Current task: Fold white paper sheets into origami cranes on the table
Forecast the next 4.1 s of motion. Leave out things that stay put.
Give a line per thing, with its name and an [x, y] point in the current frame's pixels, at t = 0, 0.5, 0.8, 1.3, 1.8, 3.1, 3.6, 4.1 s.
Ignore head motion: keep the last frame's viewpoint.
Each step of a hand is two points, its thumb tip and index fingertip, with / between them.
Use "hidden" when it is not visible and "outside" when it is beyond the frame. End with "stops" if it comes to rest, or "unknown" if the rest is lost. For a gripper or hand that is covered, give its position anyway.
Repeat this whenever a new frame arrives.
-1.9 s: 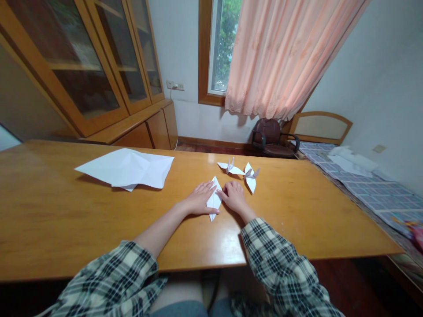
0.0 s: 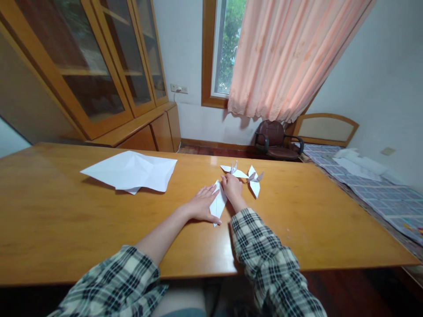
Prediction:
partly folded white origami paper: [217, 202] [216, 198] [216, 195] [220, 183] [214, 183] [214, 202] stops
left hand: [219, 224]/[220, 190] [221, 219]/[219, 186] [220, 203]/[216, 180] [221, 188]/[221, 179] [213, 183]/[214, 183] [211, 198]/[218, 196] [209, 197]/[214, 198] [202, 201]/[212, 201]
right hand: [224, 177]/[225, 180] [222, 190]/[225, 193] [223, 188]/[225, 190] [224, 184]/[224, 185] [223, 184]/[219, 183] [224, 199]/[220, 198] [223, 208]/[219, 208] [224, 208]/[218, 208]

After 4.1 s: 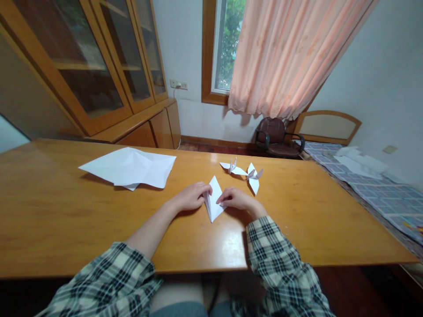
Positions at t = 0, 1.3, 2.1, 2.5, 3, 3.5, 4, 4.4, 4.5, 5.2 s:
left hand: [201, 198]/[211, 197] [206, 205]/[206, 207] [206, 207]/[216, 200] [207, 205]/[215, 201] [203, 201]/[209, 200] [207, 204]/[210, 202] [206, 195]/[209, 186] [205, 193]/[208, 193] [205, 193]/[208, 193] [207, 199]/[209, 198]
right hand: [222, 205]/[217, 205] [221, 205]/[217, 204] [226, 202]/[216, 199] [224, 197]/[215, 195] [224, 195]/[216, 193] [217, 194]/[216, 187] [217, 194]/[217, 187] [222, 192]/[220, 193] [223, 192]/[221, 193] [227, 195]/[220, 198]

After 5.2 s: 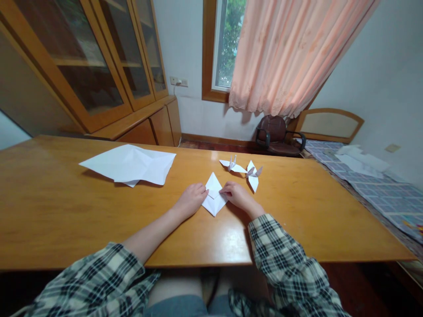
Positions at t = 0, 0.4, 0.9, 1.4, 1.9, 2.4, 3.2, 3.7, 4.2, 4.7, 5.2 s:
left hand: [206, 195]/[209, 195] [204, 201]/[211, 194] [204, 200]/[209, 194] [208, 191]/[208, 192] [206, 188]/[211, 188] [202, 202]/[209, 191] [201, 204]/[208, 192] [200, 204]/[208, 192] [201, 205]/[208, 191] [204, 194]/[207, 190] [201, 189]/[204, 190]
right hand: [226, 192]/[219, 195] [221, 196]/[217, 196] [221, 195]/[216, 194] [221, 191]/[219, 189] [220, 189]/[219, 189] [226, 201]/[220, 193] [223, 200]/[221, 195] [225, 199]/[222, 198] [222, 198]/[219, 196] [223, 191]/[218, 188] [222, 189]/[217, 185]

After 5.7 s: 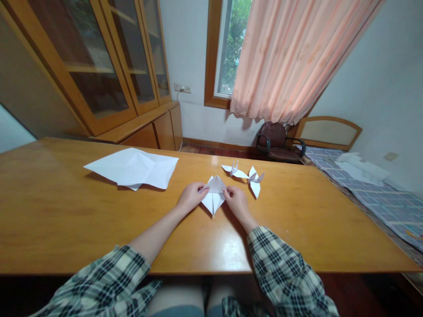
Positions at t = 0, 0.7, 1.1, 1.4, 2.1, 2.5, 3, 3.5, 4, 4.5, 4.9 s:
left hand: [209, 188]/[206, 193] [206, 183]/[207, 177] [210, 183]/[210, 178] [209, 183]/[210, 178] [213, 189]/[210, 179] stops
right hand: [224, 189]/[224, 195] [221, 187]/[219, 187] [222, 191]/[220, 177] [221, 192]/[226, 174] [225, 193]/[221, 191] [224, 191]/[223, 195] [223, 191]/[222, 191] [229, 186]/[226, 188] [224, 191]/[221, 191] stops

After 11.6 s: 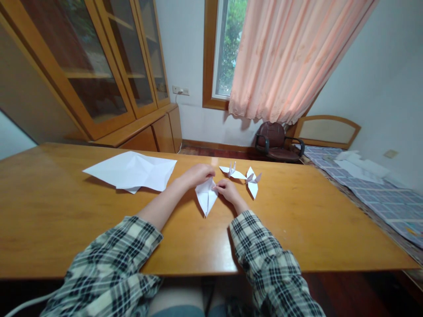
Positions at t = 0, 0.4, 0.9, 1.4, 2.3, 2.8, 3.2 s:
left hand: [210, 176]/[215, 179] [210, 174]/[214, 177] [215, 182]/[214, 173] [214, 180]/[211, 184] [213, 174]/[215, 177] [214, 181]/[214, 179] [208, 191]/[208, 185]

